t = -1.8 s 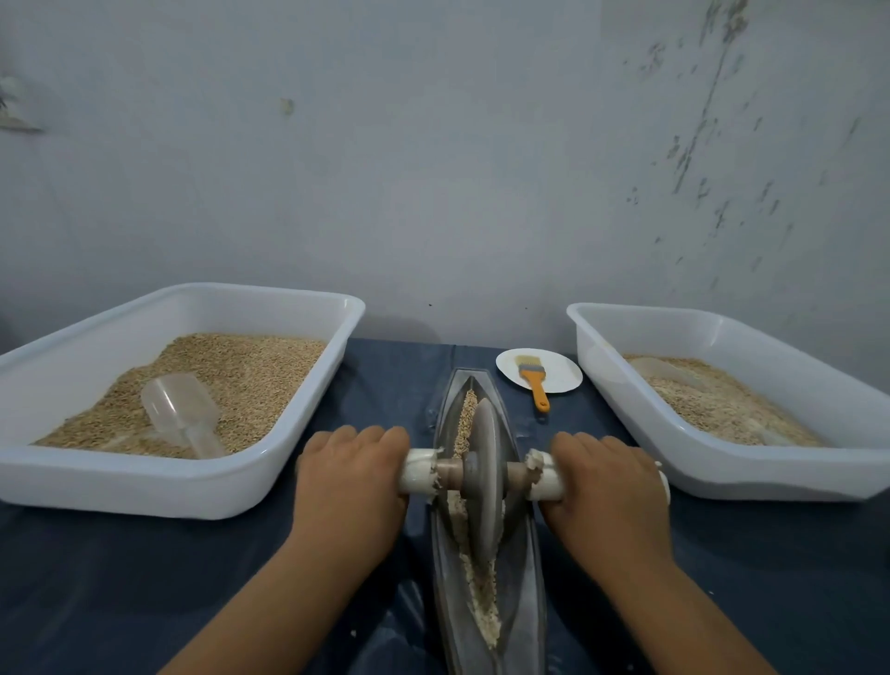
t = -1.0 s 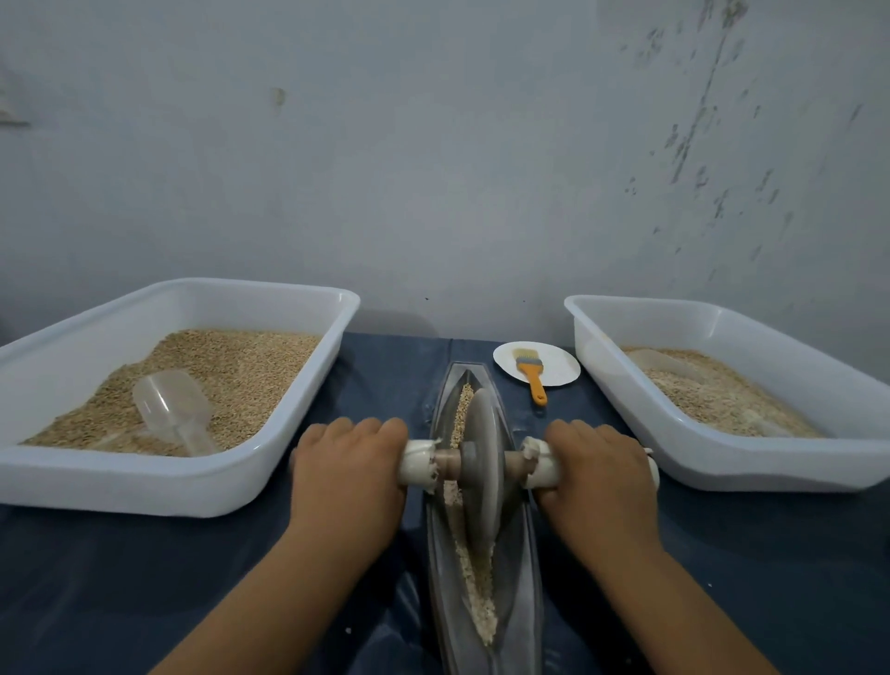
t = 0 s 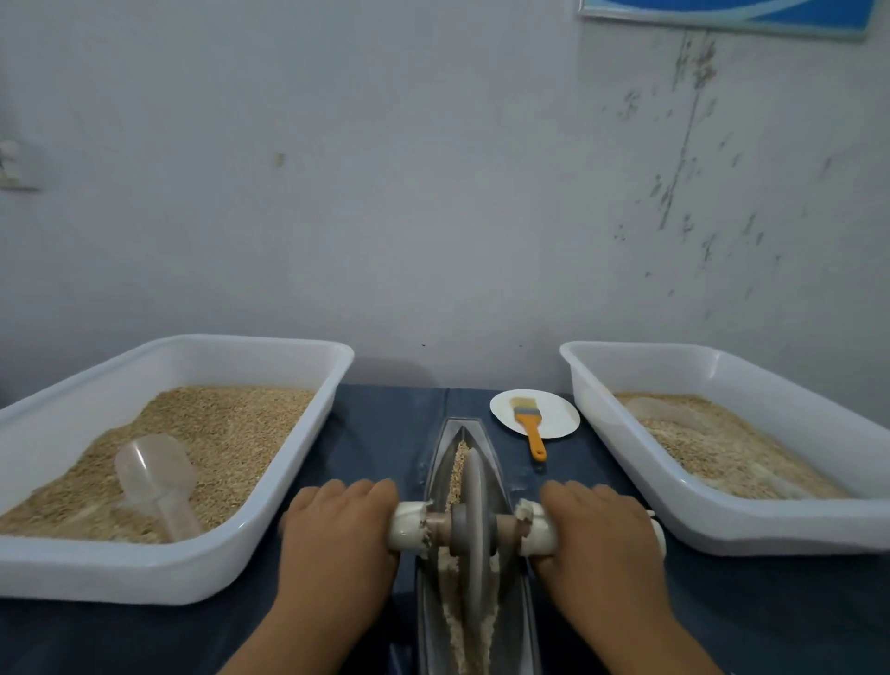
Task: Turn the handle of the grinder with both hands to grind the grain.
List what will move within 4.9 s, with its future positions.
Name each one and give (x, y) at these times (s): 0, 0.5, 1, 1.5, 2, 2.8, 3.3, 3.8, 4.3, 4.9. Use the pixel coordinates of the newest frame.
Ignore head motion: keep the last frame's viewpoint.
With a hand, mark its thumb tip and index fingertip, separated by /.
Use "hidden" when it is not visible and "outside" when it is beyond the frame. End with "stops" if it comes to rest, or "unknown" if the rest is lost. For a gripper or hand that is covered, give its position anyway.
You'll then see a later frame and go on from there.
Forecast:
metal grinding wheel with white handles: (474, 530) (477, 532) (471, 538) (475, 535) (479, 500) (468, 479) (473, 464) (480, 459) (473, 465) (486, 493)
left hand: (369, 580)/(375, 548) (371, 563)/(377, 545) (369, 591)/(374, 559) (373, 575)/(380, 545) (390, 517)/(395, 500) (394, 479)/(391, 471) (413, 467)/(403, 453) (419, 454)/(410, 442) (412, 470)/(400, 458) (400, 488)/(402, 479)
right hand: (526, 537)/(544, 525) (531, 567)/(547, 541) (537, 578)/(548, 540) (544, 574)/(553, 542) (535, 514)/(546, 506) (523, 485)/(531, 474) (522, 475)/(530, 468) (523, 476)/(535, 475) (525, 476)/(535, 469) (537, 515)/(546, 507)

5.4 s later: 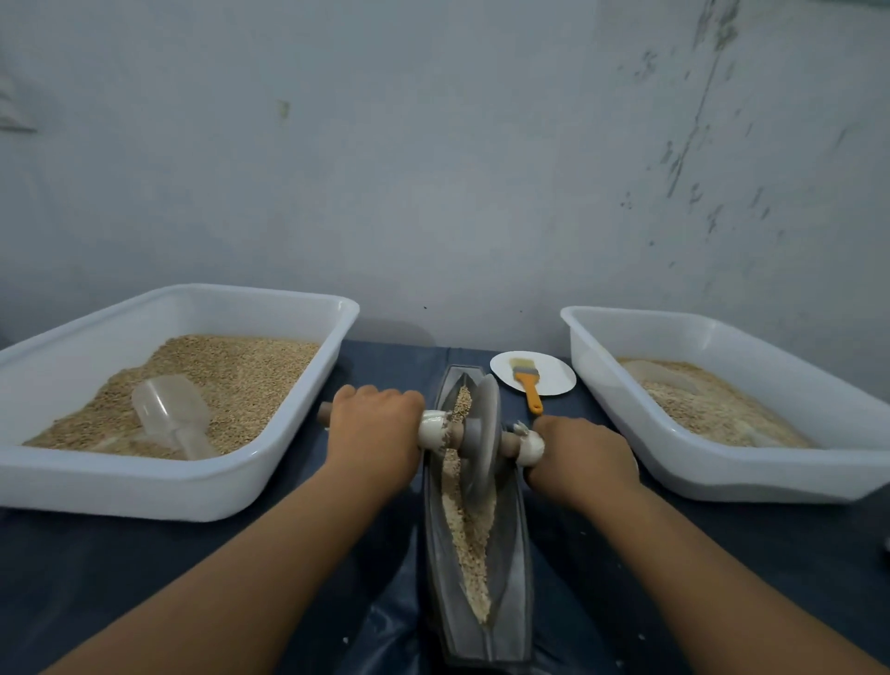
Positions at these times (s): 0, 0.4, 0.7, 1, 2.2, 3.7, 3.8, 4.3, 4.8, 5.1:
metal grinding wheel with white handles: (481, 438) (492, 489) (481, 477) (485, 488) (482, 468) (479, 447) (484, 455) (487, 492) (482, 473) (493, 494)
left hand: (406, 427)/(409, 419) (405, 462)/(402, 460) (387, 485)/(385, 475) (387, 493)/(389, 480) (400, 459)/(397, 454) (394, 441)/(401, 438) (394, 450)/(401, 444) (377, 486)/(376, 492) (388, 468)/(389, 469) (382, 493)/(385, 493)
right hand: (535, 461)/(542, 455) (548, 507)/(568, 504) (545, 488)/(554, 482) (550, 501)/(565, 495) (541, 482)/(552, 479) (548, 455)/(539, 448) (552, 469)/(543, 460) (562, 501)/(578, 504) (555, 480)/(550, 476) (560, 500)/(575, 503)

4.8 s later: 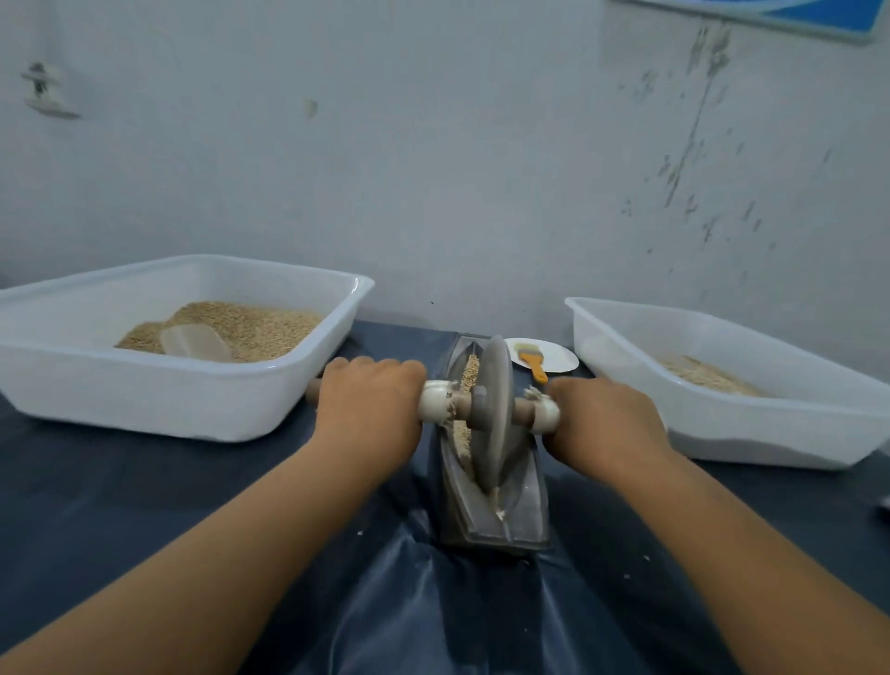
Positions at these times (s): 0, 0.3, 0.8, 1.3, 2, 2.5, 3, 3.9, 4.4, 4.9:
metal grinding wheel with white handles: (492, 409) (504, 422) (493, 414) (496, 411) (504, 419) (490, 427) (494, 421) (493, 420) (492, 412) (500, 413)
left hand: (404, 400)/(406, 395) (398, 418)/(405, 407) (406, 406)/(408, 400) (417, 389)/(417, 384) (415, 395)/(419, 391) (390, 437)/(393, 426) (398, 418)/(398, 410) (397, 418)/(400, 408) (408, 392)/(413, 391) (420, 386)/(425, 379)
right hand: (560, 423)/(556, 419) (565, 438)/(581, 433) (554, 427)/(564, 417) (551, 416)/(555, 406) (568, 443)/(577, 430) (581, 448)/(579, 428) (584, 440)/(578, 421) (568, 443)/(568, 419) (566, 428)/(564, 411) (563, 437)/(569, 418)

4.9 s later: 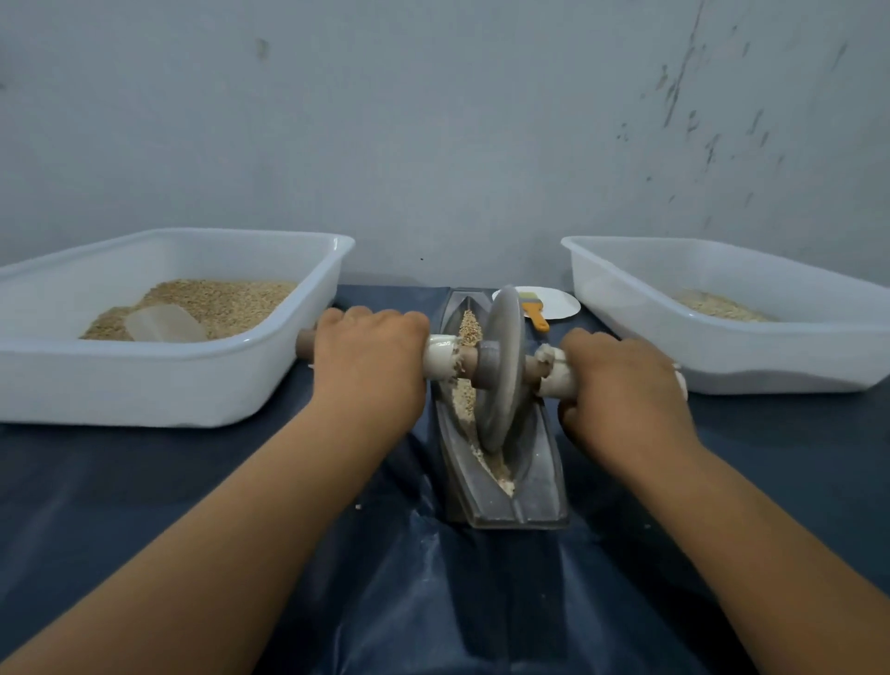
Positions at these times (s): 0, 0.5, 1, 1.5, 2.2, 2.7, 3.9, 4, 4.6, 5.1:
metal grinding wheel with white handles: (501, 366) (503, 373) (502, 385) (489, 376) (478, 381) (492, 383) (487, 348) (478, 330) (484, 329) (491, 345)
left hand: (411, 345)/(415, 338) (403, 354)/(410, 347) (388, 382)/(393, 381) (384, 385)/(387, 378) (388, 396)/(385, 386) (389, 395)/(387, 383) (404, 351)/(410, 339) (410, 349)/(413, 332) (412, 328)/(414, 319) (413, 341)/(418, 328)
right hand: (570, 384)/(575, 363) (582, 411)/(589, 380) (588, 430)/(592, 391) (582, 401)/(572, 364) (598, 394)/(567, 360) (602, 413)/(579, 378) (543, 356)/(553, 343) (531, 338)/(537, 321) (534, 336)/(544, 329) (543, 363)/(554, 351)

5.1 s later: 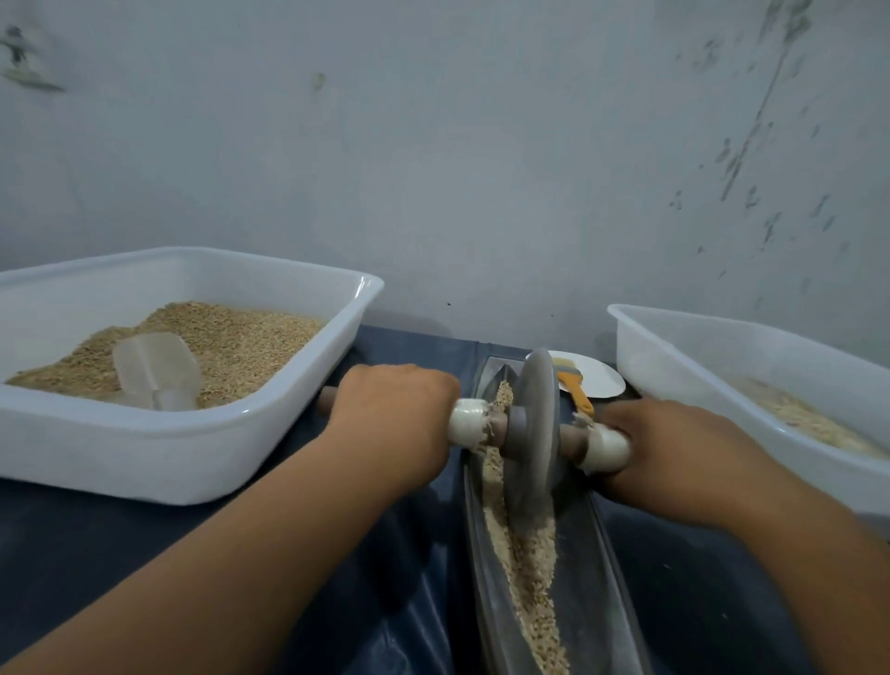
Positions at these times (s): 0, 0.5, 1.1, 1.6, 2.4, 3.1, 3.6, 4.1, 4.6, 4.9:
metal grinding wheel with white handles: (533, 436) (531, 409) (537, 417) (544, 416) (540, 390) (531, 392) (535, 419) (539, 418) (536, 422) (525, 395)
left hand: (438, 417)/(447, 404) (442, 414)/(449, 389) (443, 433)/(456, 397) (446, 419)/(450, 387) (458, 380)/(465, 362) (448, 395)/(457, 370) (436, 439)/(441, 410) (440, 437)/(443, 408) (437, 442)/(438, 416) (446, 414)/(454, 387)
right hand: (594, 467)/(608, 453) (595, 449)/(600, 437) (600, 481)/(603, 453) (600, 483)/(597, 458) (583, 421)/(592, 419) (583, 419)/(597, 416) (601, 490)/(597, 462) (600, 486)/(594, 458) (606, 497)/(591, 461) (575, 441)/(593, 418)

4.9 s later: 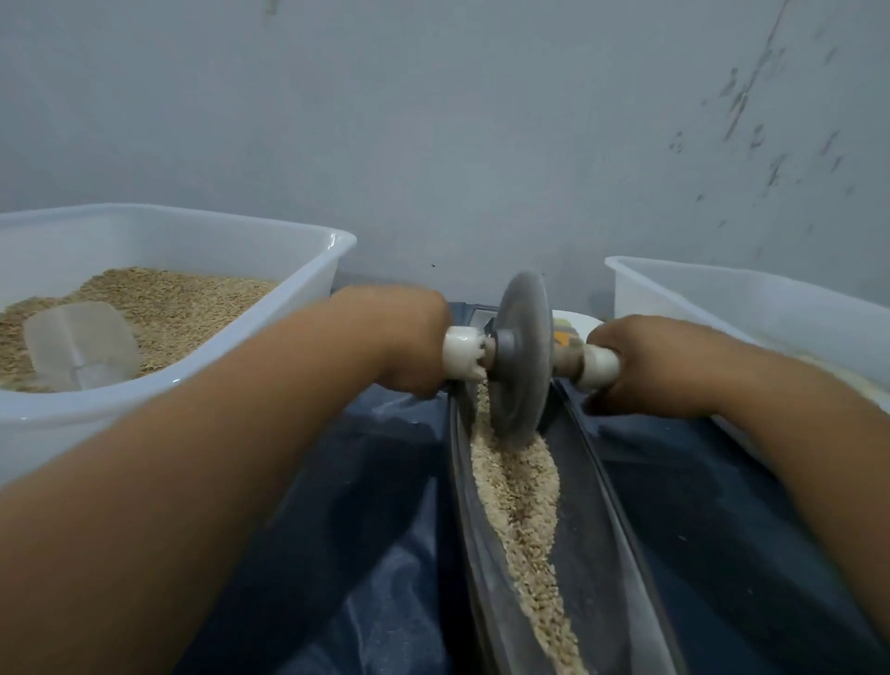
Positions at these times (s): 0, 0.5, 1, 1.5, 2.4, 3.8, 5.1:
metal grinding wheel with white handles: (520, 358) (518, 375) (519, 380) (517, 365) (514, 351) (545, 441) (556, 462)
left hand: (431, 383)/(438, 351) (420, 402)/(429, 375) (416, 409)/(421, 382) (426, 382)/(431, 362) (434, 363)/(435, 343) (434, 466)/(448, 421) (404, 490)/(413, 457)
right hand: (577, 406)/(597, 380) (591, 439)/(603, 408) (594, 447)/(603, 416) (574, 404)/(587, 386) (572, 378)/(580, 365) (614, 508)/(621, 474) (632, 545)/(622, 481)

